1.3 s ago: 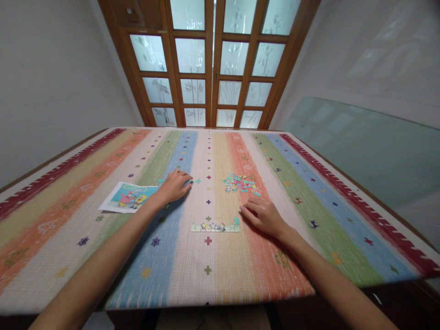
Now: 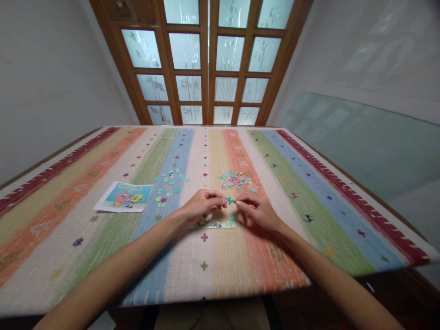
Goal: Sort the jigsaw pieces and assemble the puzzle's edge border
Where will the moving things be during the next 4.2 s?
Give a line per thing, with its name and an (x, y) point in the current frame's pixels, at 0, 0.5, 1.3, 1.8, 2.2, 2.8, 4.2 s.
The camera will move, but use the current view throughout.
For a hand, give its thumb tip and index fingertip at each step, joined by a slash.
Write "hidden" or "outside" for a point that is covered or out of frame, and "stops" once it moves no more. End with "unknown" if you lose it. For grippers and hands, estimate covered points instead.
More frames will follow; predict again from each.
teal jigsaw piece: (230, 200) (232, 205) (233, 211) stops
left hand: (226, 202)/(226, 204) (231, 208)/(228, 211) (195, 212)/(197, 210) (199, 217)/(198, 218) (199, 217)/(199, 216) (198, 217)/(200, 216) (239, 250)/(239, 230)

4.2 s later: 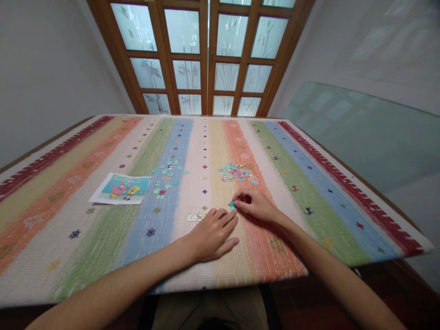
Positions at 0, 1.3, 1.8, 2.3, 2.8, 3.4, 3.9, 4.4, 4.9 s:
left hand: (239, 241)/(239, 222) (237, 240)/(239, 222) (208, 219)/(212, 206) (195, 220)/(193, 213) (195, 220)/(191, 217) (195, 220)/(191, 219) (196, 219)/(191, 219) (195, 214)/(190, 217) (193, 211)/(190, 215)
right hand: (234, 203)/(235, 204) (234, 202)/(234, 205) (235, 216)/(233, 205) (233, 203)/(237, 203) (233, 203)/(238, 203) (233, 219)/(234, 204) (233, 218)/(234, 205) (232, 212)/(234, 204) (233, 204)/(235, 206)

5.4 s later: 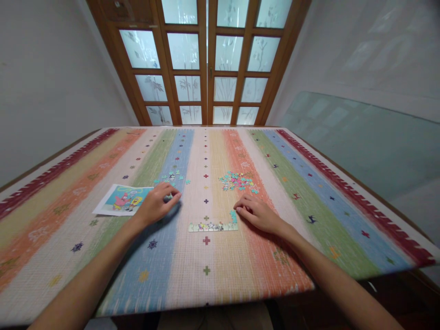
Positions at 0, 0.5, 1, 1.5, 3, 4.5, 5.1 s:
teal jigsaw piece: hidden hidden (181, 178) (186, 177) (235, 203) (222, 201) (200, 200)
left hand: (179, 195)/(177, 199) (178, 179)/(179, 178) (179, 180)/(181, 177) (186, 179)/(183, 179) (211, 205)/(215, 205) (183, 198)/(188, 193) (147, 182)/(151, 180)
right hand: (239, 209)/(236, 213) (242, 209)/(236, 212) (240, 210)/(236, 212) (238, 211)/(236, 213) (236, 203)/(239, 210) (226, 203)/(221, 205) (202, 201)/(200, 203)

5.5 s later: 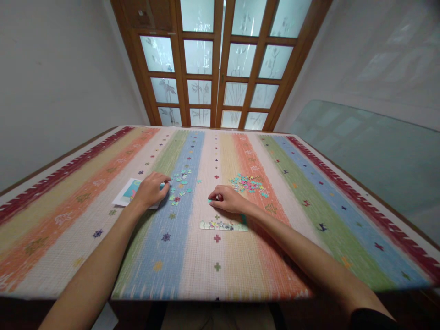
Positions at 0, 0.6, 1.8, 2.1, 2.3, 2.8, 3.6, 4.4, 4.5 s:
left hand: (168, 184)/(170, 184) (170, 186)/(174, 187) (176, 185)/(177, 181) (176, 186)/(179, 183) (174, 185)/(180, 182) (168, 186)/(178, 182) (158, 186)/(168, 182) (167, 189)/(177, 190) (168, 190)/(177, 190)
right hand: (212, 203)/(210, 204) (208, 203)/(206, 203) (247, 193)/(248, 205) (250, 193)/(245, 207) (250, 194)/(245, 207) (252, 193)/(247, 208) (251, 194)/(247, 208) (243, 211)/(243, 216) (243, 212)/(244, 218)

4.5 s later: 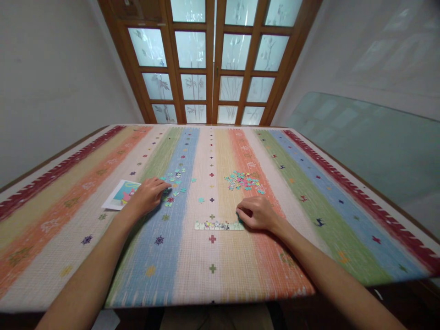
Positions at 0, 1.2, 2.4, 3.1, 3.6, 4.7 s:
left hand: (161, 190)/(171, 190) (158, 190)/(167, 189) (151, 188)/(159, 185) (155, 186)/(160, 181) (155, 186)/(159, 182) (166, 179)/(173, 177)

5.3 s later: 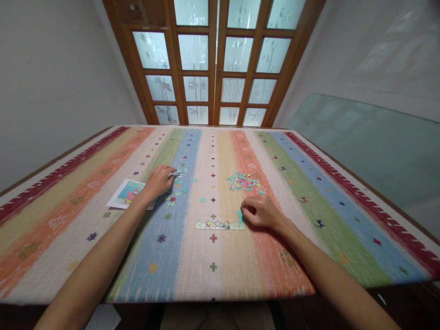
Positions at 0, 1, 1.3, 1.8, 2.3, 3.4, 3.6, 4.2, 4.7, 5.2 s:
left hand: (173, 176)/(178, 175) (207, 200)/(207, 204) (208, 200)/(212, 204) (206, 201)/(215, 203) (185, 183)/(188, 179) (163, 187)/(166, 186) (161, 184)/(163, 184) (164, 182)/(164, 171) (176, 183)/(178, 171) (178, 185)/(181, 179)

